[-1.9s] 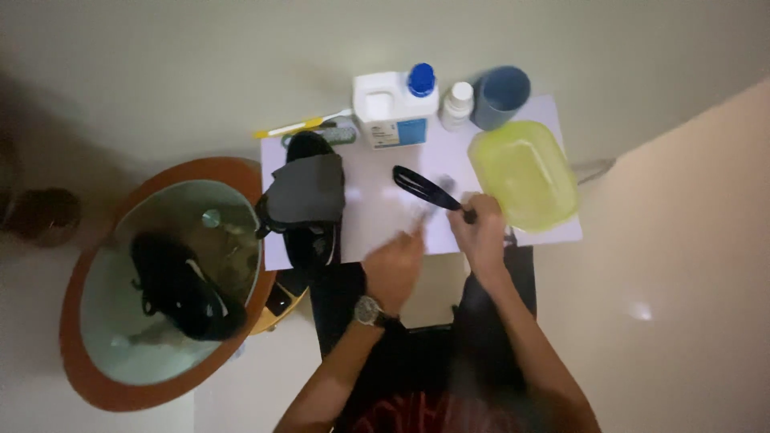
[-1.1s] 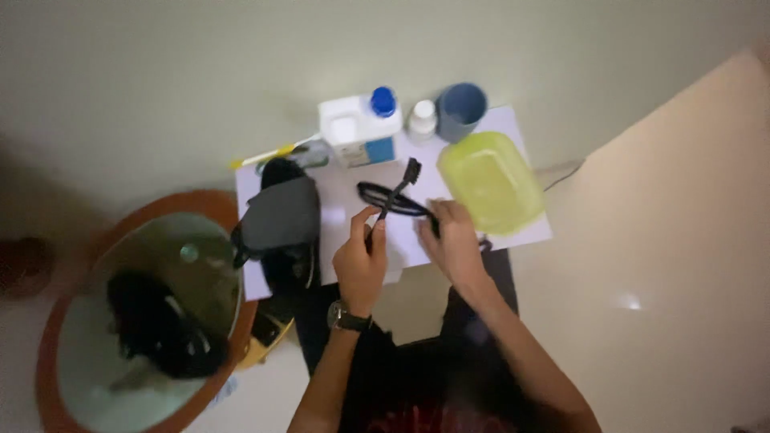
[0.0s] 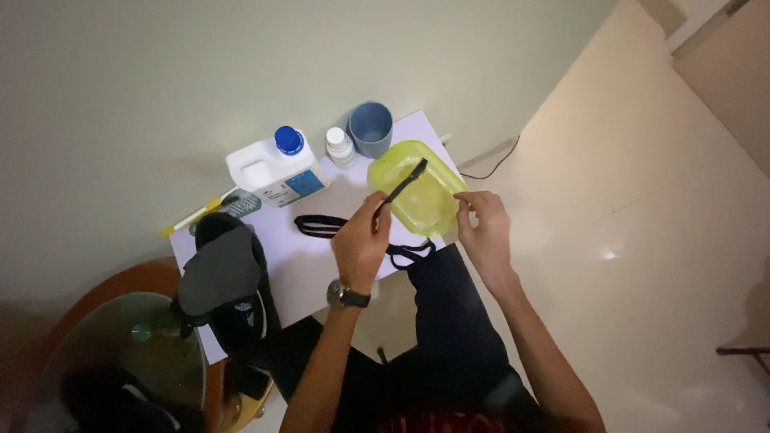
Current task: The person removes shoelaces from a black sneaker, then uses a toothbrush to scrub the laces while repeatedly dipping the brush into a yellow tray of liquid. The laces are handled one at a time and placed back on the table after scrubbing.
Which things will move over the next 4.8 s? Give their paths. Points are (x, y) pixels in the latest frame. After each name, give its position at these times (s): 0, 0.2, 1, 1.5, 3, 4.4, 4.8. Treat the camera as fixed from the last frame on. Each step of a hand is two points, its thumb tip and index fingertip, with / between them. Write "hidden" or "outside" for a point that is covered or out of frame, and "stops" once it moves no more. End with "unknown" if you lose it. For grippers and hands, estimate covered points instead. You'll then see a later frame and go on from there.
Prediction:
black shoelace: (337, 227) (337, 227) (335, 233) (328, 232) (329, 231) (346, 245) (343, 243)
black toothbrush: (399, 189) (388, 198) (311, 252) (332, 249) (300, 251) (330, 267) (327, 265)
left hand: (386, 208)/(384, 197) (377, 215)/(374, 207) (306, 273)/(305, 258) (332, 272)/(329, 260) (302, 271)/(299, 260) (327, 291)/(326, 277) (327, 286)/(322, 269)
right hand: (463, 206)/(455, 198) (462, 207)/(456, 197) (344, 237)/(345, 221) (353, 234)/(351, 233) (354, 242)/(356, 226) (365, 251)/(366, 247) (366, 249)/(363, 246)

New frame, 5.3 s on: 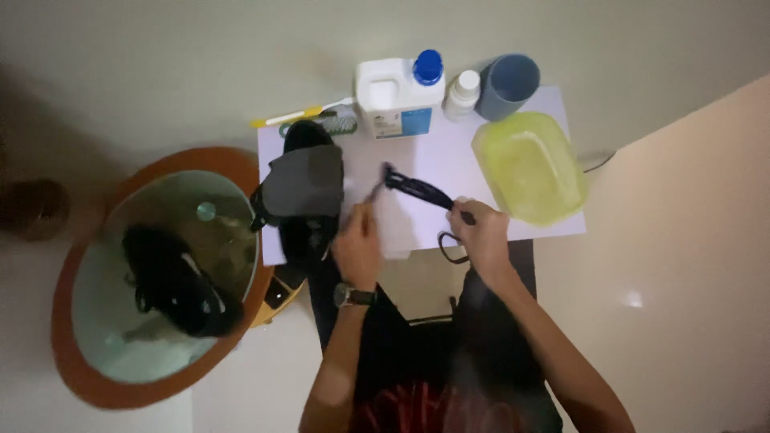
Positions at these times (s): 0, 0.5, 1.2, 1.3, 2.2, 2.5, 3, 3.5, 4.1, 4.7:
black toothbrush: (375, 192) (402, 211) (397, 194) (397, 195) (441, 215) (436, 215) (402, 190) (387, 178) (390, 172) (426, 202)
left hand: (370, 219)/(363, 205) (395, 223)/(394, 222) (391, 212)/(390, 214) (397, 206)/(396, 206) (436, 223)/(432, 226) (430, 226)/(424, 229) (398, 199)/(392, 210) (383, 189)/(378, 201) (386, 185)/(381, 196) (418, 212)/(412, 216)

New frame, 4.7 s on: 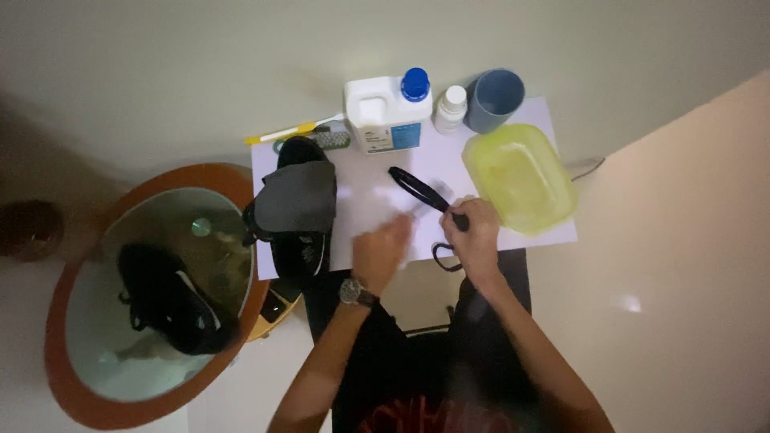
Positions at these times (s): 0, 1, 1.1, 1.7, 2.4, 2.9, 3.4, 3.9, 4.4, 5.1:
black toothbrush: (416, 213) (513, 181) (514, 175) (421, 178) (382, 193) (389, 194) (392, 197) (396, 208) (410, 215) (403, 210)
left hand: (409, 223)/(404, 227) (505, 185)/(501, 181) (500, 183)/(498, 178) (415, 202)/(409, 189) (376, 213)/(373, 207) (378, 212)/(380, 213) (384, 216)/(383, 216) (389, 227)/(388, 223) (398, 234)/(400, 234) (396, 224)/(399, 216)
right hand: (444, 212)/(452, 213) (547, 200)/(541, 192) (550, 202)/(545, 191) (468, 210)/(460, 194) (440, 207)/(443, 207) stops

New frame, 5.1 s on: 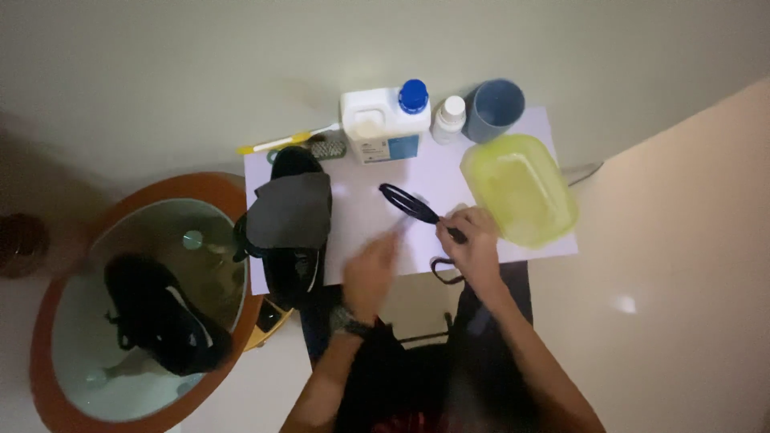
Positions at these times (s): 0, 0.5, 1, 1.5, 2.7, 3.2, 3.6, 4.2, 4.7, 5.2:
black shoelace: (427, 214) (428, 216) (428, 215) (426, 213) (425, 229) (422, 213) (424, 214) (416, 191) (415, 219) (424, 214)
black toothbrush: (403, 224) (393, 219) (382, 212) (372, 210) (368, 223) (407, 222) (430, 198) (430, 180) (417, 207) (397, 185)
left hand: (396, 238)/(399, 230) (391, 237)/(391, 235) (378, 233)/(377, 228) (367, 229)/(366, 234) (358, 247)/(370, 243) (419, 226)/(420, 227) (412, 216)/(412, 208) (399, 189)/(406, 170) (402, 223)/(402, 217) (377, 202)/(381, 188)
right hand: (438, 224)/(442, 224) (437, 224)/(441, 225) (437, 222)/(441, 227) (437, 224)/(443, 226) (412, 213)/(413, 207) (443, 197)/(438, 194) (445, 228)/(424, 239) (434, 201)/(420, 201) (453, 235)/(451, 225) (463, 233)/(459, 219)

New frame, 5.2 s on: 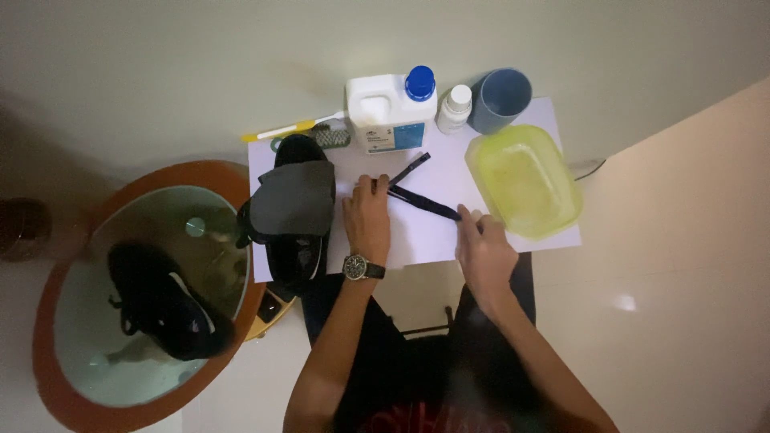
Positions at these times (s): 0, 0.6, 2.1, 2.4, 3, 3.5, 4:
black toothbrush: (401, 176) (482, 190) (501, 175) (442, 203) (376, 197) (413, 221) (422, 214)
left hand: (380, 192)/(384, 178) (467, 204)/(469, 190) (486, 180)/(485, 176) (429, 218)/(430, 203) (374, 223)/(373, 216) (405, 234)/(413, 221) (411, 235)/(411, 233)
right hand: (467, 225)/(462, 210) (486, 235)/(477, 220) (542, 218)/(542, 195) (477, 236)/(478, 223) (464, 232)/(466, 233) (461, 235)/(468, 238) (465, 240)/(472, 244)

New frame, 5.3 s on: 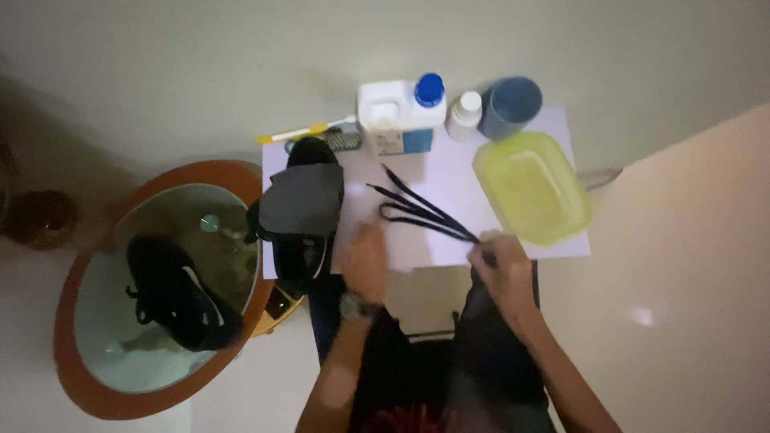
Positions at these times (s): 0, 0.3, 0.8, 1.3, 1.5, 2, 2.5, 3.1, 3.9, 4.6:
black shoelace: (431, 216) (445, 209) (469, 211) (469, 211) (469, 211) (450, 219) (434, 211) (428, 211) stops
black toothbrush: (378, 216) (466, 210) (532, 194) (521, 192) (515, 189) (414, 214) (452, 244) (376, 219) (364, 212) (389, 222)
left hand: (374, 227)/(375, 232) (452, 227)/(457, 214) (519, 200)/(524, 198) (505, 197)/(513, 191) (498, 193)/(504, 189) (400, 232)/(404, 215) (441, 257)/(445, 246) (376, 233)/(375, 225) (363, 234)/(360, 223) (379, 230)/(384, 229)
right hand: (470, 251)/(480, 249) (479, 249)/(483, 238) (577, 233)/(573, 220) (566, 211)/(564, 197) (558, 208)/(555, 192) (467, 239)/(465, 223) (474, 242)/(476, 234) (472, 242)/(478, 245) stops

